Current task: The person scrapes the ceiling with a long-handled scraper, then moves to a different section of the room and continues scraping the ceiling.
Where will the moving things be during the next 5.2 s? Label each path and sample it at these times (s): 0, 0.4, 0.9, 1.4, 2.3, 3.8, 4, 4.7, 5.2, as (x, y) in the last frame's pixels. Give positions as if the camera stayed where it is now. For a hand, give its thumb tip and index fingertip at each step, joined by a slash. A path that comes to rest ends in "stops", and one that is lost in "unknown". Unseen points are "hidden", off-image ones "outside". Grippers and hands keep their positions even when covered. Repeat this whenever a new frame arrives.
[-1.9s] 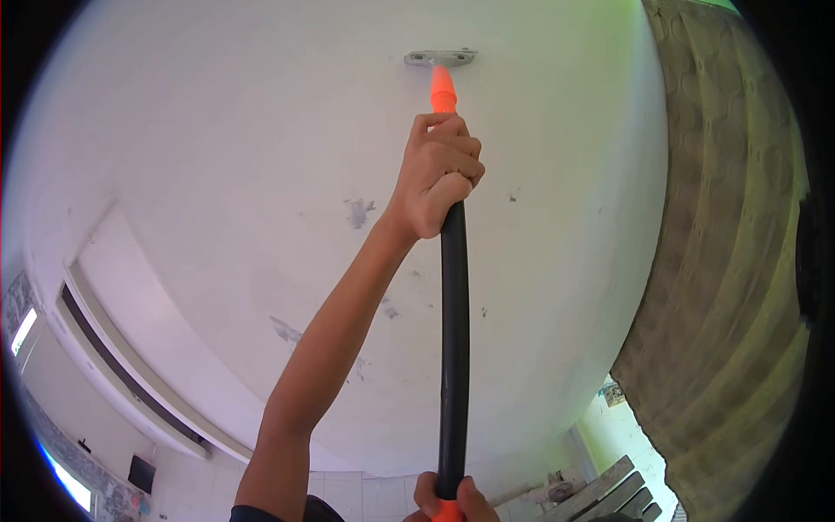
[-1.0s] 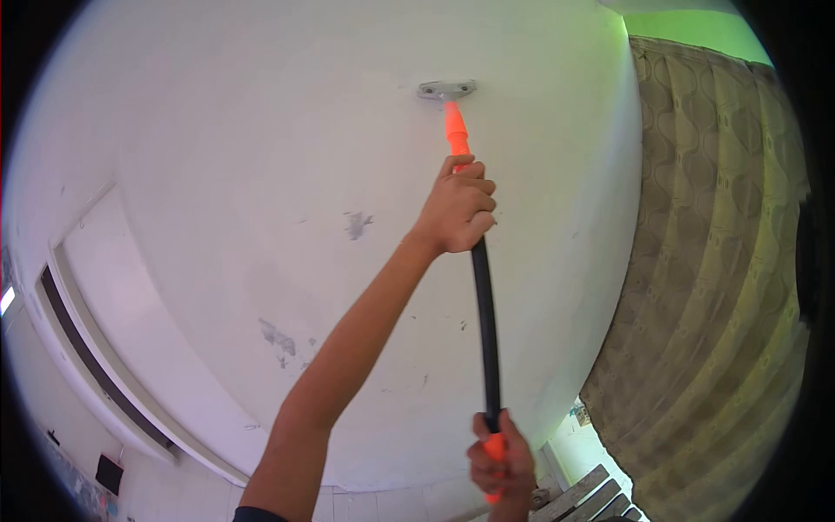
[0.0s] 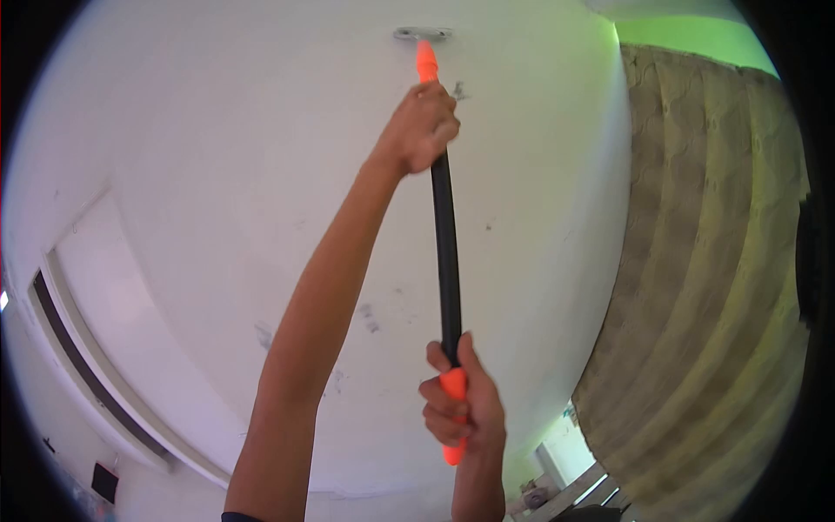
long-handled scraper with black and orange handle: (444, 215) (449, 248) (449, 260) (469, 266) (411, 176) (373, 274) (380, 225) (383, 218) (387, 281)
left hand: (454, 135)/(430, 130) (459, 202)/(446, 193) (460, 210)/(446, 201) (476, 218)/(465, 211) (415, 99)/(406, 97) (381, 231)/(372, 226) (388, 150)/(379, 146) (392, 135)/(380, 133) (394, 224)/(387, 219)
right hand: (471, 335)/(445, 371) (452, 397)/(416, 430) (453, 408)/(420, 448) (480, 410)/(448, 449) (444, 319)/(411, 358) (394, 444)/(365, 476) (414, 377)/(378, 418) (418, 381)/(386, 417) (426, 457)/(394, 483)

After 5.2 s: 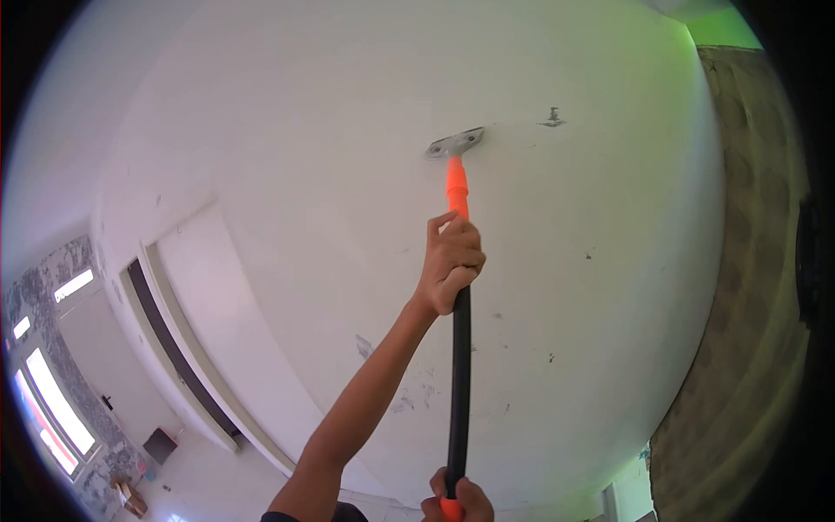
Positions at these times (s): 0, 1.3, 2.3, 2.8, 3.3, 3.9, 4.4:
long-handled scraper with black and orange handle: (462, 326) (465, 318) (433, 367) (421, 384) (410, 387) (410, 409) (401, 347)
left hand: (472, 278)/(468, 272) (467, 283)/(463, 278) (431, 341)/(433, 330) (415, 357)/(414, 350) (404, 356)/(405, 346) (403, 384)/(402, 377) (396, 317)/(396, 307)
right hand: (467, 473)/(436, 490) (480, 445)/(456, 471) (458, 463)/(433, 484) (436, 477)/(423, 500) (433, 476)/(413, 502) (420, 493)/(404, 517) (435, 446)/(417, 480)

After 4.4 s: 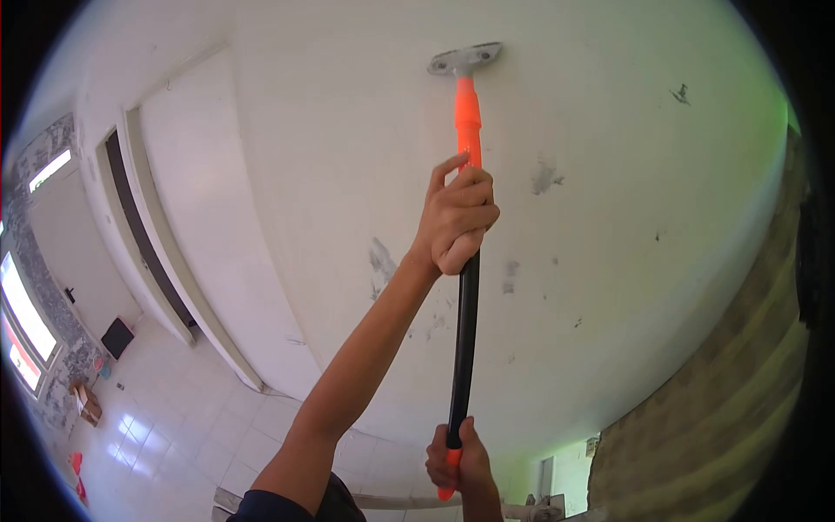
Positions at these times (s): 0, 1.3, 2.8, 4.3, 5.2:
long-handled scraper with black and orange handle: (468, 284) (483, 217) (531, 208) (521, 145) (455, 278)
left hand: (480, 242)/(479, 227) (501, 139)/(487, 135) (543, 100)/(515, 100) (533, 28)/(500, 22) (478, 225)/(487, 213)
right hand: (473, 417)/(442, 456) (488, 381)/(442, 434) (514, 452)/(457, 496) (518, 409)/(457, 381) (441, 449)/(389, 456)

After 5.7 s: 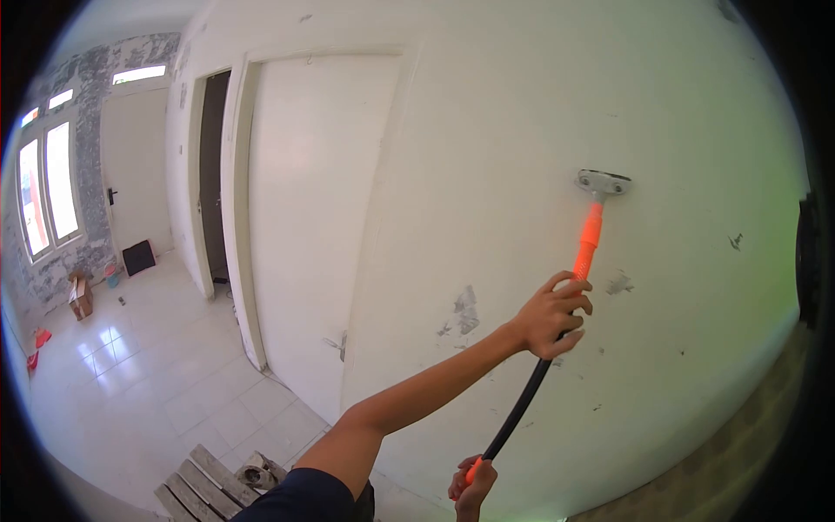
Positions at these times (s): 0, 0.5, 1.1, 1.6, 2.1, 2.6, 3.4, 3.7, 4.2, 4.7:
long-handled scraper with black and orange handle: (543, 365) (565, 381) (660, 451) (654, 403) (623, 373) (677, 446) (671, 460) (664, 454) (659, 445) (654, 438)
left hand: (575, 335)/(567, 331) (610, 360)/(609, 357) (574, 312)/(556, 277) (648, 360)/(647, 318) (657, 343)/(655, 328) (496, 400)/(527, 393) (441, 393)/(465, 393) (431, 407)/(459, 400) (421, 347)/(434, 318) (397, 387)/(416, 353)
right hand: (491, 458)/(461, 469) (502, 458)/(480, 472) (543, 464)/(530, 483) (503, 457)/(500, 478) (495, 457)/(492, 475) (558, 463)/(550, 484) (552, 465)/(545, 487) (544, 464)/(535, 486) (537, 464)/(531, 486) (526, 461)/(522, 481)

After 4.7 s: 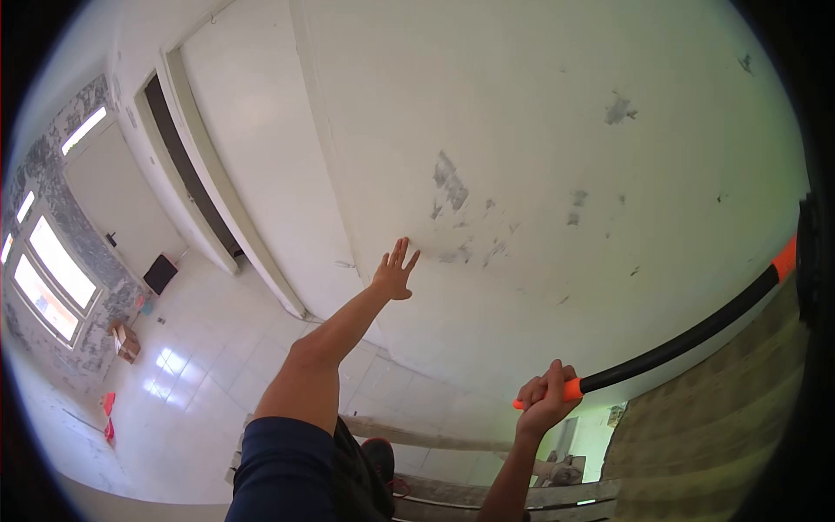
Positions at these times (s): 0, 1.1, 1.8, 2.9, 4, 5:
long-handled scraper with black and orange handle: (715, 324) (753, 327) hidden hidden hidden hidden
left hand: (408, 293)/(418, 250) (644, 418)/(631, 402) outside outside outside unknown
right hand: (556, 362)/(555, 391) (627, 424)/(610, 437) unknown

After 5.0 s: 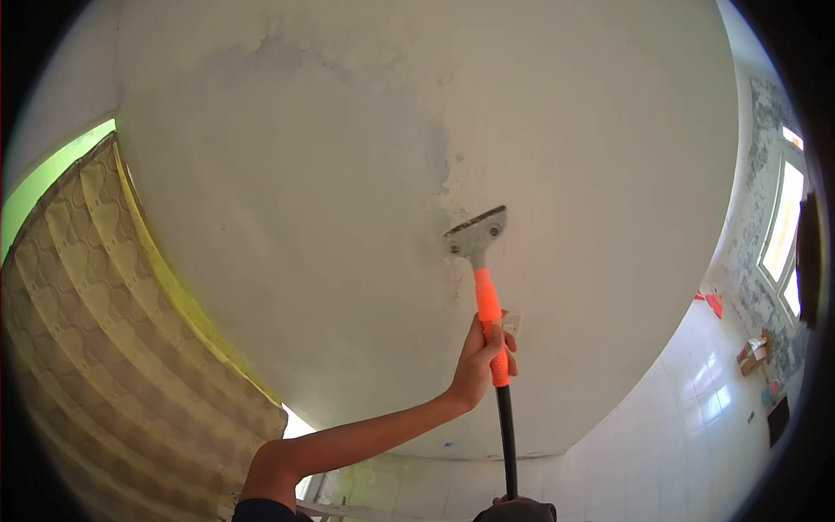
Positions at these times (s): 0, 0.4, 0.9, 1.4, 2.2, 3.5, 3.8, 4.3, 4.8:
long-handled scraper with black and orange handle: (502, 391) (505, 400) (502, 366) (496, 367) (507, 365) (519, 386) (516, 387) (507, 384) (544, 431)
left hand: (501, 324)/(505, 313) (497, 335)/(504, 342) (488, 289)/(493, 299) (488, 281)/(490, 292) (493, 276)/(497, 292) (515, 305)/(512, 320) (519, 309)/(515, 325) (507, 325)/(503, 325) (519, 328)/(540, 324)
right hand: (500, 495)/(504, 505) (501, 490)/(499, 500) (499, 472)/(504, 483) (484, 479)/(491, 492) (498, 480)/(501, 492) (496, 494)/(503, 499) (498, 491)/(498, 491) (499, 487)/(492, 485) (535, 518)/(536, 518)

